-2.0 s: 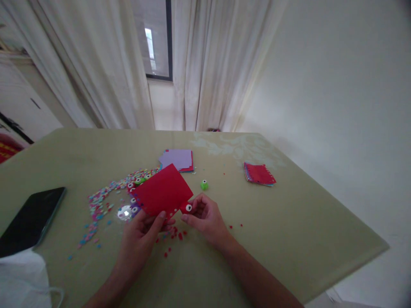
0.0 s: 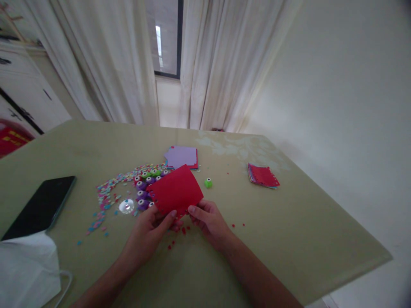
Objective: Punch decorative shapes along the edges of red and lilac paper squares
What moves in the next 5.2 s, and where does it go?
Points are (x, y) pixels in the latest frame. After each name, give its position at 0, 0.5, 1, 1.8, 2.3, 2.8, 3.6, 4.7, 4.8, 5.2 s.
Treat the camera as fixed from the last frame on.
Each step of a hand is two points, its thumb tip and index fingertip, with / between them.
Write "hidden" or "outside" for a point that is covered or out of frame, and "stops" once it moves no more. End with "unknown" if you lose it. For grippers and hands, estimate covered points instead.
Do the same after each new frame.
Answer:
red paper square with punched edges: (175, 191) (176, 192) (176, 191) (145, 177) (129, 168) (150, 172) (161, 180) (167, 187) (168, 190) (168, 186)
red mini craft punch: hidden hidden hidden (205, 194) (209, 186) stops
red mini craft punch: hidden hidden hidden hidden (154, 208) (175, 208) (189, 201) stops
left hand: (180, 211)/(177, 205) (180, 212)/(178, 204) (180, 211)/(177, 207) (157, 195)/(155, 196) (140, 187)/(140, 187) (153, 192)/(151, 195) (164, 201)/(161, 203) (169, 204)/(167, 205) stops
right hand: (187, 208)/(189, 211) (186, 209)/(190, 215) (184, 211)/(188, 216) (204, 196)/(205, 191) (170, 217)/(171, 202) (170, 213)/(173, 202) (182, 205)/(196, 202) (180, 205)/(198, 190) (180, 204)/(197, 187) (178, 207)/(191, 187)

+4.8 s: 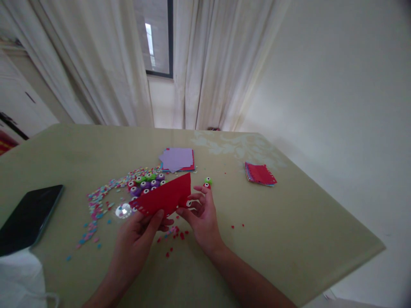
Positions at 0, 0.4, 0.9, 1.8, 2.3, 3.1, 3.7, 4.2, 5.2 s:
red paper square with punched edges: (164, 195) (164, 191) (167, 192) (168, 192) (170, 196) (166, 189) (166, 192) (160, 188) (138, 178)
red mini craft punch: (187, 204) (185, 203) (185, 207) hidden hidden hidden (182, 212) (180, 212) (200, 195)
left hand: (165, 210)/(163, 209) (168, 210)/(166, 210) (170, 211)/(168, 207) (171, 211)/(170, 205) (172, 211)/(171, 207) (169, 208)/(167, 205) (169, 210)/(168, 207) (165, 206)/(162, 206) (143, 197)/(142, 200)
right hand: (177, 209)/(194, 190) (175, 212)/(188, 190) (183, 202)/(181, 205) (181, 202)/(183, 210) (179, 205)/(183, 212) (180, 209)/(179, 205) (177, 211)/(180, 212) (175, 220)/(176, 209) unknown

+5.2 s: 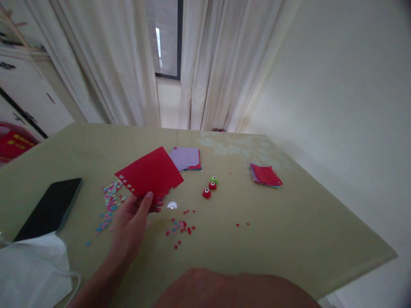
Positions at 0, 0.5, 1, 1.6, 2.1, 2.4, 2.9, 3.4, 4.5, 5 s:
red paper square with punched edges: (150, 175) (130, 168) (136, 169) (144, 170) (168, 183) (170, 185) (174, 186) (177, 186) (180, 190) (179, 189)
purple mini craft punch: hidden (150, 206) (163, 212) (177, 218) (200, 199) (199, 202) stops
left hand: (155, 192)/(154, 195) (138, 186)/(137, 187) unknown

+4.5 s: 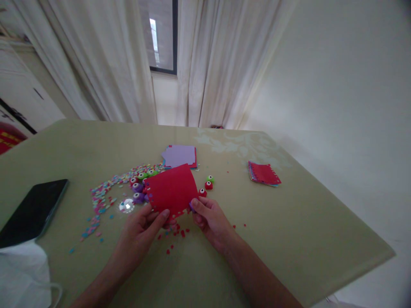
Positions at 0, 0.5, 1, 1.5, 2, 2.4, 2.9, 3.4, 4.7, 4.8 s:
red paper square with punched edges: (171, 191) (171, 190) (162, 185) (154, 181) (123, 172) (134, 176) (154, 183) (157, 185) (167, 189) (168, 190)
purple mini craft punch: (192, 205) (192, 206) (194, 205) (213, 190) stops
purple mini craft punch: hidden hidden hidden hidden (148, 199) (177, 212) (193, 203) stops
left hand: (174, 209)/(172, 207) (174, 210)/(173, 205) (164, 203)/(162, 200) (153, 196)/(152, 197) (127, 192)/(129, 193) (137, 193)/(137, 193) (153, 199)/(152, 201) (158, 202)/(156, 201) (166, 208)/(166, 207) (167, 209)/(167, 208)
right hand: (190, 200)/(192, 208) (190, 200)/(190, 207) (184, 207)/(190, 204) (210, 189)/(211, 186) (153, 212)/(149, 195) (175, 217)/(173, 209) (187, 204)/(193, 200) (189, 207)/(191, 196) (191, 204)/(193, 197) (191, 204)/(194, 199)

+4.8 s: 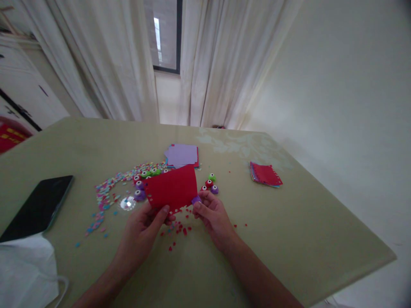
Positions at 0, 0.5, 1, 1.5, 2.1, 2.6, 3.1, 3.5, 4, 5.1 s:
red paper square with punched edges: (171, 188) (173, 190) (173, 190) (174, 193) (165, 185) (132, 172) (121, 165) (155, 176) (172, 186) (169, 184)
purple mini craft punch: (196, 201) (199, 202) (198, 203) (199, 205) (223, 184) (225, 189) stops
purple mini craft punch: hidden hidden hidden hidden hidden hidden hidden (187, 206) (197, 198) (194, 201)
left hand: (171, 207)/(170, 206) (175, 207)/(174, 204) (176, 207)/(174, 206) (176, 207)/(175, 204) (166, 201)/(164, 203) (140, 188)/(138, 179) (117, 181)/(116, 178) (149, 191)/(147, 188) (165, 199)/(159, 197) (163, 198)/(156, 196)
right hand: (194, 202)/(196, 197) (194, 202)/(195, 202) (194, 202)/(193, 203) (192, 205)/(196, 207) (222, 181)/(218, 179) (217, 183)/(218, 181) (157, 201)/(155, 188) (182, 209)/(184, 197) (187, 202)/(193, 193) (186, 204)/(193, 195)

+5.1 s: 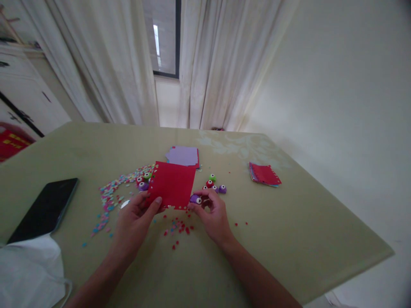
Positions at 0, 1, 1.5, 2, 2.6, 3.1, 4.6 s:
red paper square with punched edges: (171, 185) (175, 187) (174, 187) (170, 188) (173, 189) (178, 191) (183, 191)
purple mini craft punch: (196, 200) (194, 202) (193, 202) (187, 206) (182, 213) stops
left hand: (166, 198)/(159, 196) (168, 199)/(163, 198) (168, 200)/(163, 201) (175, 203)/(175, 200) (180, 208)/(181, 209) (178, 206)/(179, 212) (179, 208)/(179, 218)
right hand: (188, 203)/(194, 195) (186, 207)/(197, 192) (187, 206)/(197, 193) (182, 215)/(197, 191) (177, 220)/(178, 209) (178, 215)/(177, 215) (178, 213)/(178, 221)

